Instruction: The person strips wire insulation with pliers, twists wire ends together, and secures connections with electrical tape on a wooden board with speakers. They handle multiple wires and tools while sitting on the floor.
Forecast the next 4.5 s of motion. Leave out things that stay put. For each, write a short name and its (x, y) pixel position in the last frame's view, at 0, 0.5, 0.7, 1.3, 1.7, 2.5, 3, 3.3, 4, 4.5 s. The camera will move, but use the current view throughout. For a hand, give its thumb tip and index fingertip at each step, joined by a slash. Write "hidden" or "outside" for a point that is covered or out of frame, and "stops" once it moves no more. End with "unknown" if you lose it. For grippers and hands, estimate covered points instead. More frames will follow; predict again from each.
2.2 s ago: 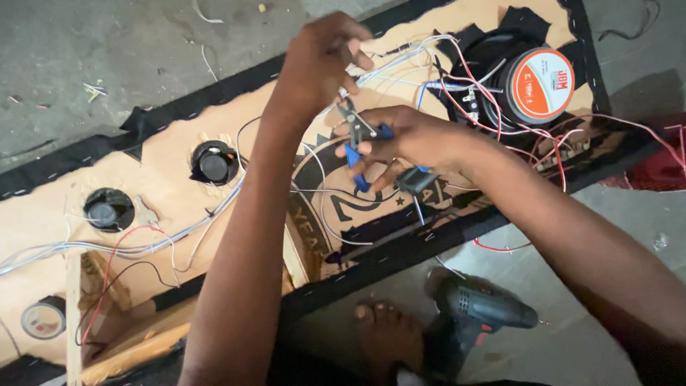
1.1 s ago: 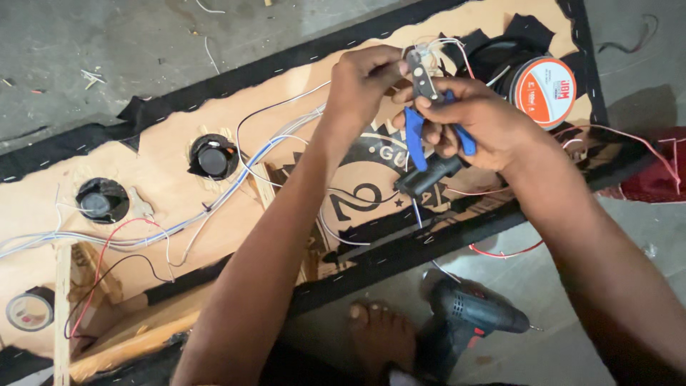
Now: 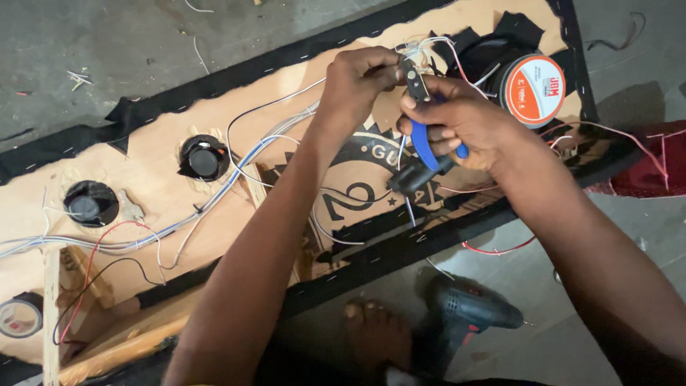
blue-handled wire stripper pliers: (426, 116) (429, 115) (432, 114) (457, 57) (433, 74) (371, 140) stops
left hand: (398, 73)/(402, 66) (402, 69)/(411, 67) (405, 65)/(406, 71) (404, 61)/(402, 63) (383, 56)/(390, 46) (348, 57)/(354, 42) (349, 73)/(345, 39) (351, 80)/(366, 55) (354, 88)/(355, 67) (354, 78)/(359, 58)
right hand: (410, 102)/(409, 101) (414, 98)/(409, 94) (419, 87)/(412, 94) (461, 25)/(446, 19) (423, 54)/(417, 44) (391, 75)/(388, 61) (387, 74)/(390, 62) (385, 74)/(390, 64) (393, 72)/(393, 61) (394, 75)/(394, 62)

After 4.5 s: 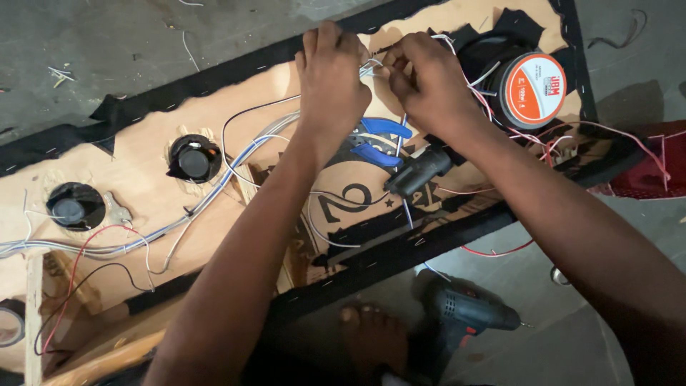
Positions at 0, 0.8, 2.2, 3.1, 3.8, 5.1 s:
thin black-and-white speaker wire: (262, 105) (260, 96) (240, 104) (250, 110) (257, 128) (256, 111)
left hand: (353, 76)/(358, 56) (358, 60)/(363, 48) (340, 71)/(355, 52) (349, 80)/(362, 55) (361, 32)/(352, 73) (350, 82)/(352, 75)
right hand: (394, 73)/(394, 60) (392, 71)/(397, 62) (379, 76)/(387, 67) (387, 76)/(389, 66) (379, 88)/(386, 75) (388, 75)/(395, 64)

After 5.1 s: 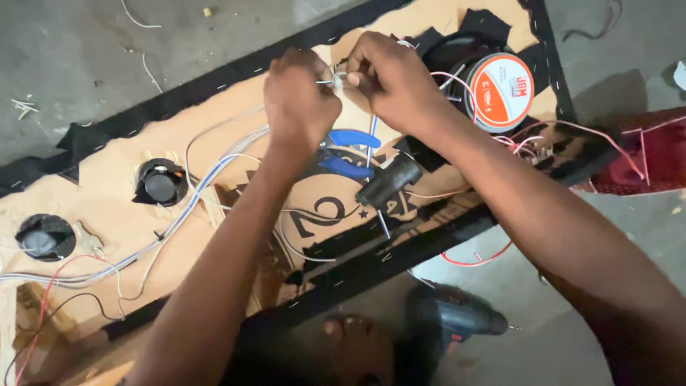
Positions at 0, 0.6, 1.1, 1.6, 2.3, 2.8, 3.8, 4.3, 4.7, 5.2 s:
thin black-and-white speaker wire: (225, 121) (225, 126) (226, 125) (228, 122) (222, 120) (222, 138) (220, 112) (221, 148) (235, 132) (237, 120)
left hand: (318, 85)/(319, 78) (315, 96)/(325, 52) (328, 79)/(332, 62) (328, 81)/(332, 66) (309, 55)/(313, 49) (324, 76)/(317, 77) (326, 87)/(332, 76) (319, 83)/(329, 76) (323, 91)/(334, 68) (323, 81)/(331, 70)
right hand: (352, 76)/(357, 64) (350, 76)/(358, 64) (349, 76)/(358, 62) (351, 77)/(359, 64) (354, 94)/(355, 84) (354, 90)/(357, 78) (360, 92)/(362, 81) (356, 97)/(360, 86) (363, 86)/(362, 78) (364, 76)/(368, 64)

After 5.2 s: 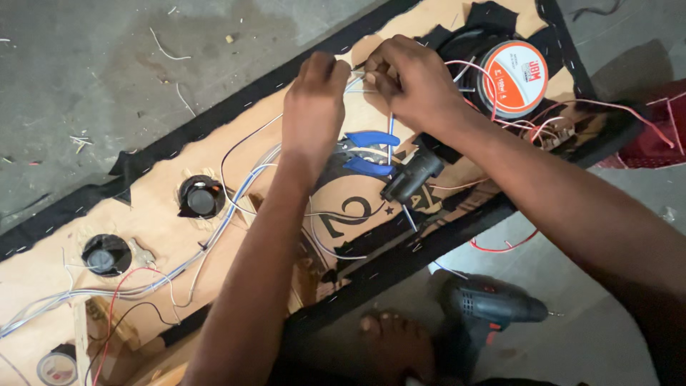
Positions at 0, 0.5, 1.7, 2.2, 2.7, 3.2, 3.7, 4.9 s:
thin black-and-white speaker wire: (254, 132) (254, 148) (246, 156) (248, 141) (245, 129) (244, 113) (249, 123) (252, 136)
left hand: (333, 88)/(339, 76) (330, 70)/(326, 73) (330, 96)/(336, 87) (323, 99)/(334, 67) (325, 83)/(328, 75) (334, 83)/(341, 78) (336, 80)/(338, 71) (336, 54)/(333, 76)

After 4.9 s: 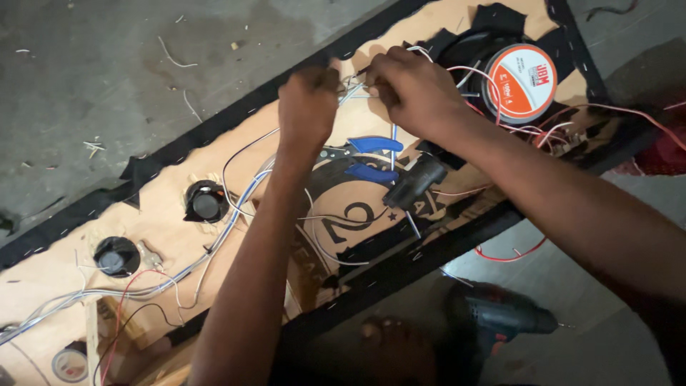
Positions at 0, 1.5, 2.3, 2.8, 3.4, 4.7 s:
roll of black electrical tape: (71, 362) (71, 362) (71, 362) (71, 362) (71, 362) outside
thin black-and-white speaker wire: (252, 143) (247, 148) (242, 149) (209, 175) stops
left hand: (337, 61)/(335, 82) (330, 86)/(334, 76) (336, 79)/(324, 65) (233, 61)/(229, 62) (137, 213)/(192, 198) (58, 334)/(51, 334)
right hand: (382, 92)/(374, 80) (375, 81)/(374, 71) (470, 143)/(486, 140) (525, 122)/(538, 125) (451, 143)/(457, 137) (456, 132)/(468, 127)

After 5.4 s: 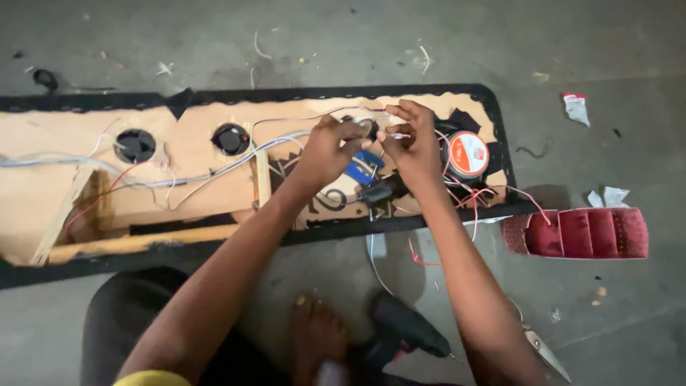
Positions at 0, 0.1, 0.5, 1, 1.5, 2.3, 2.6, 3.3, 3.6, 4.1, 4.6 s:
roll of black electrical tape: (364, 131) (366, 129) (373, 137) (358, 119) (352, 113) (371, 150) (365, 151) (353, 154) stops
thin black-and-white speaker wire: (295, 119) (295, 119) (295, 119) (295, 119) (295, 119) (295, 119) (295, 119) (295, 119) (282, 107) (281, 106) (277, 105)
short strip of black tape: hidden hidden hidden (386, 131) (379, 128) hidden hidden (396, 77) (369, 70) (372, 73) (362, 86)
left hand: (367, 141)/(368, 128) (369, 144)/(369, 134) (379, 153)/(376, 136) (363, 140)/(364, 131) (365, 130)/(358, 122) (378, 170)/(369, 115) (398, 106)/(386, 102) (362, 115)/(356, 113) (341, 91)/(338, 73) (343, 95)/(345, 88) (344, 91)/(345, 88)
right hand: (387, 133)/(406, 99) (382, 132)/(402, 100) (393, 128)/(402, 110) (410, 121)/(411, 121) (393, 133)/(416, 113) (376, 157)/(368, 156) (379, 140)/(373, 145) (397, 62)/(387, 67) (368, 53)/(377, 37) (372, 71)/(380, 51) (355, 95)/(356, 80)

